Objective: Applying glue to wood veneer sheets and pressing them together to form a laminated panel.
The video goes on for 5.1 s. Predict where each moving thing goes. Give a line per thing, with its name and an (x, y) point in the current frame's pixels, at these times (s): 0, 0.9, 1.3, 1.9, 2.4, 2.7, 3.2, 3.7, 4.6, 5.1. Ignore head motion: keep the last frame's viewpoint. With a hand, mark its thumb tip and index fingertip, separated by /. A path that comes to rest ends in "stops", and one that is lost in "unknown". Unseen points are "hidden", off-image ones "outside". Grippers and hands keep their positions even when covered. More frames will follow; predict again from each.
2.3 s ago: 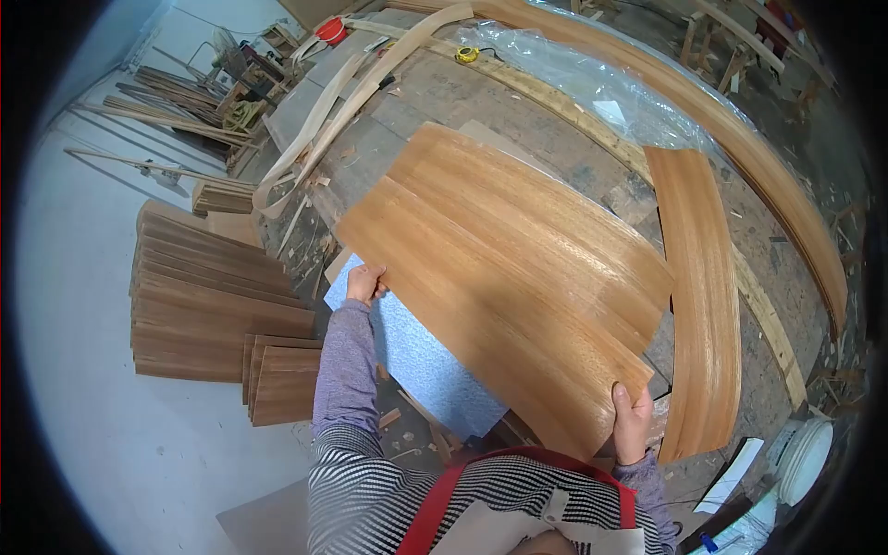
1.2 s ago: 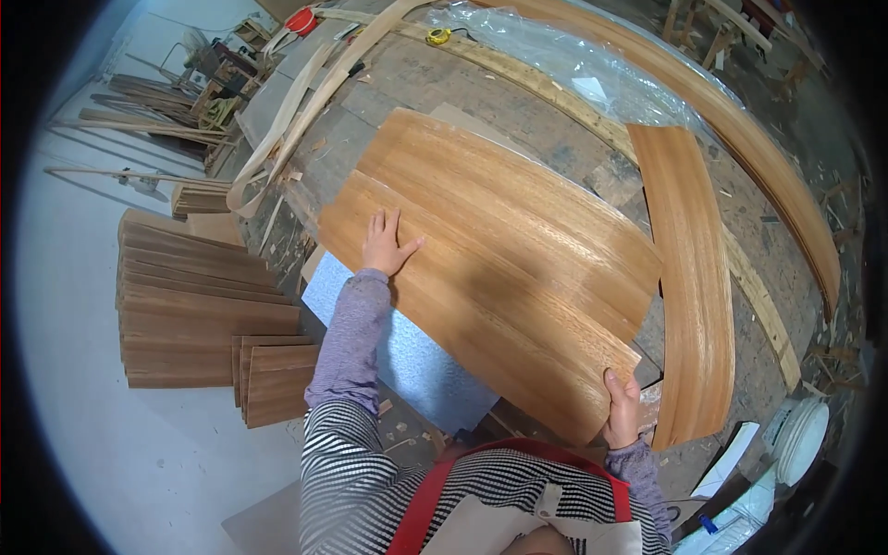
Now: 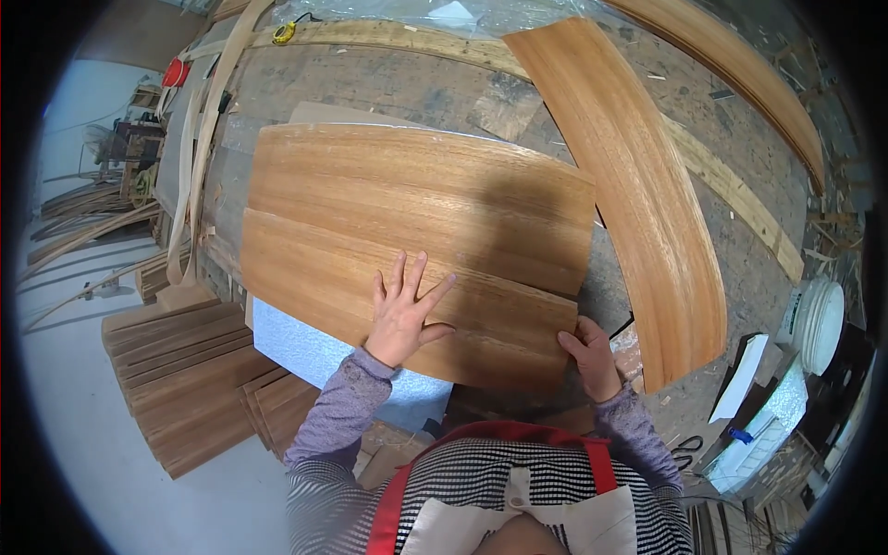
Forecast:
wood veneer sheet: (405, 298) (402, 297) (391, 280) stops
wood veneer sheet: (423, 194) (423, 194) (423, 194) (423, 194) (423, 194) (423, 194) (423, 194) (423, 194) (396, 173) (381, 167)
left hand: (447, 333)/(453, 280) (457, 325)/(459, 275) (420, 273)/(373, 238) (281, 209)/(261, 199) (444, 274)/(416, 243) (506, 314)/(487, 271) (313, 229)/(296, 212) (469, 305)/(409, 256) (460, 294)/(428, 252) (403, 282)/(381, 256)
right hand: (563, 335)/(559, 318) (581, 334)/(582, 318) (454, 277)/(447, 246) (443, 283)/(434, 246) (463, 261)/(457, 235) (544, 250)/(537, 234) (490, 283)/(477, 259) (478, 233)/(469, 197) (539, 270)/(527, 245) (543, 193)/(549, 197)

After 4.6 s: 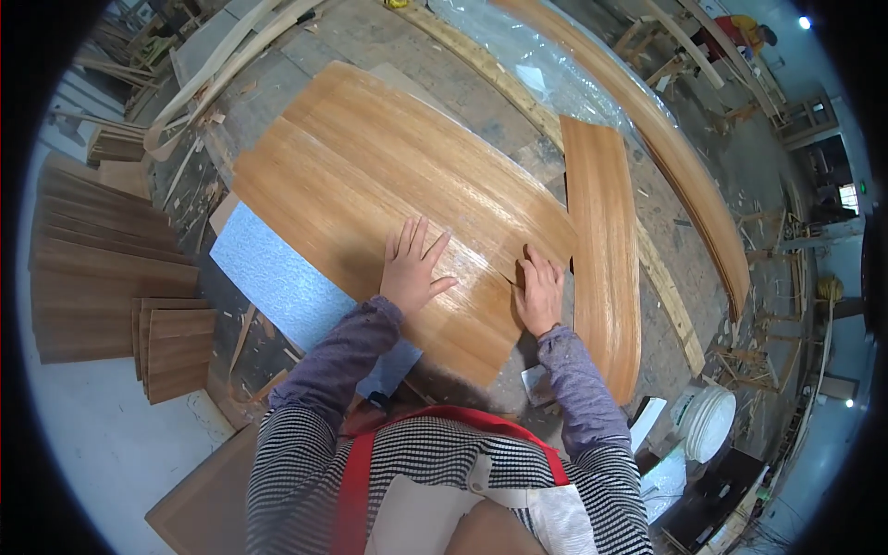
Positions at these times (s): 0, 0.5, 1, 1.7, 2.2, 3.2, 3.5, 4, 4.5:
wood veneer sheet: (605, 253) (605, 253) (605, 253) (605, 253) (605, 253) (627, 287) (623, 282) (619, 292) (619, 290)
left hand: (452, 280)/(445, 234) (410, 249)/(403, 219) (395, 229)/(387, 210) (334, 131)/(306, 121) (472, 290)/(474, 240) (471, 333)/(476, 309) (549, 382)/(548, 371) (567, 370)/(567, 365) (566, 371)/(565, 366)
right hand: (519, 285)/(522, 262) (545, 231)/(548, 236) (550, 221)/(553, 229) (540, 275)/(543, 272) (542, 279)/(542, 272) (570, 363)/(585, 358) (578, 358)/(585, 356) (569, 357)/(566, 360) (570, 357)/(568, 361)

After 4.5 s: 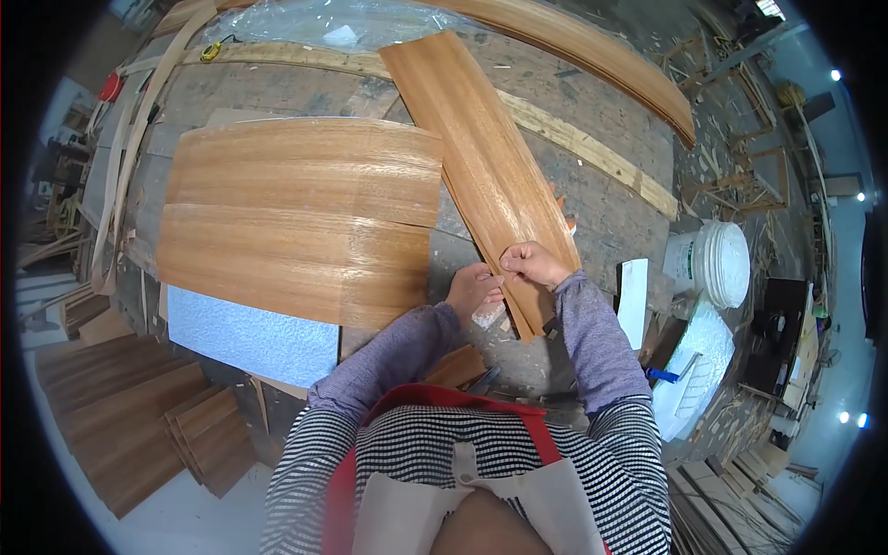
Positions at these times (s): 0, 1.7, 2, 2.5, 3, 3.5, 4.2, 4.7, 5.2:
wood veneer sheet: (486, 166) (585, 234) (533, 246) (250, 300) (285, 335) (288, 347) (298, 345) (288, 348) (308, 352)
wood veneer sheet: (469, 215) (463, 170) stops
left hand: (502, 278)/(501, 273) (485, 186)/(497, 186) (495, 182)/(491, 178) (155, 318)/(155, 311) (186, 367)/(185, 363) (200, 356)/(195, 356) (218, 315)/(192, 294) unknown
right hand: (500, 262)/(501, 267) (660, 364)/(650, 351) (655, 372)/(646, 354) (485, 405)/(490, 366) unknown

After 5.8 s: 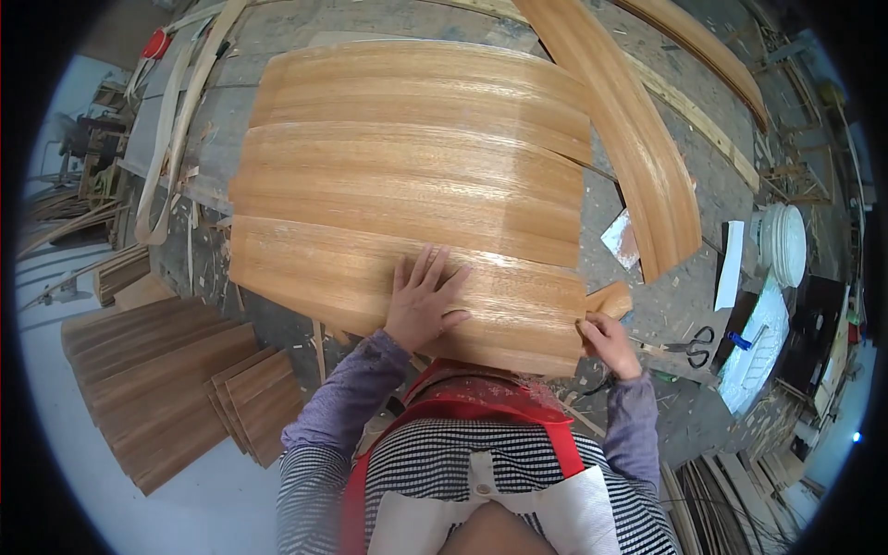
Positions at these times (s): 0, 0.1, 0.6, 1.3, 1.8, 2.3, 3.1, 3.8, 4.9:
wood veneer sheet: (409, 186) (409, 186) (409, 186) (409, 186) (409, 186) (406, 177) (404, 165) (409, 175) (409, 175)
left hand: (467, 313)/(468, 267) (475, 307)/(475, 262) (356, 260)/(344, 221) (281, 262)/(270, 222) (265, 251)/(253, 217) (250, 198)/(242, 191) (242, 181)/(239, 177) (360, 260)/(365, 218) unknown
right hand: (586, 329)/(586, 319) (593, 319)/(597, 305) (453, 281)/(459, 239) (321, 265)/(327, 227) (508, 284)/(538, 263) (542, 259)/(550, 232) (544, 227)/(551, 222) (389, 259)/(400, 227) (455, 199)/(463, 166)

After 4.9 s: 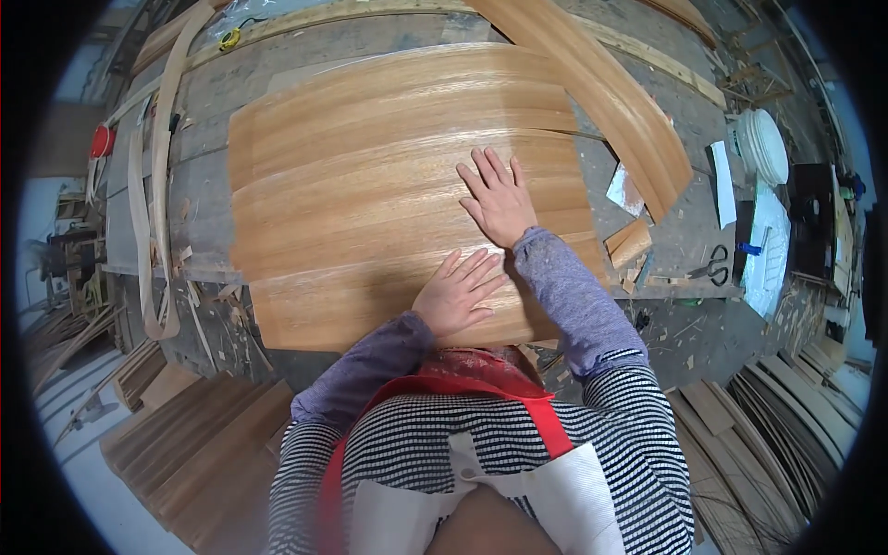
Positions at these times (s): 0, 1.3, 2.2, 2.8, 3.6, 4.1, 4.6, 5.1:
wood veneer sheet: (608, 90) (608, 90) (608, 90) (608, 90) (608, 90) (566, 48) (561, 75) (561, 75)
glue-stained metal scraper: (624, 190) (624, 190) (624, 190) (624, 190) (621, 182) (529, 166) (364, 164) (347, 210)
right hand: (466, 200)/(464, 167) (474, 194)/(469, 161) (494, 345)/(501, 291) (516, 310)/(525, 268) (614, 192)/(634, 181) (525, 166)/(532, 162) (409, 208)/(406, 187) (409, 230)/(409, 228)

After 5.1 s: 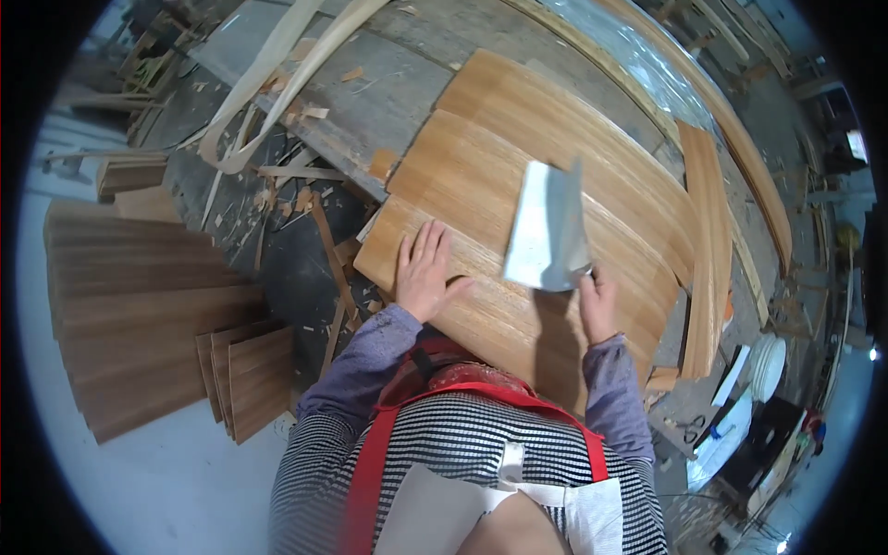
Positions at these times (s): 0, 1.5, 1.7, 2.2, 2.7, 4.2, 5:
glue-stained metal scraper: (548, 226) (588, 278) (589, 279) (467, 247) (534, 333) (613, 151) (510, 183)
right hand: (578, 278)/(576, 276) (534, 253)/(544, 223) (542, 261)/(552, 232) (433, 261)/(447, 228) (527, 324)/(553, 310) (560, 136)/(570, 117) (463, 205)/(459, 176)

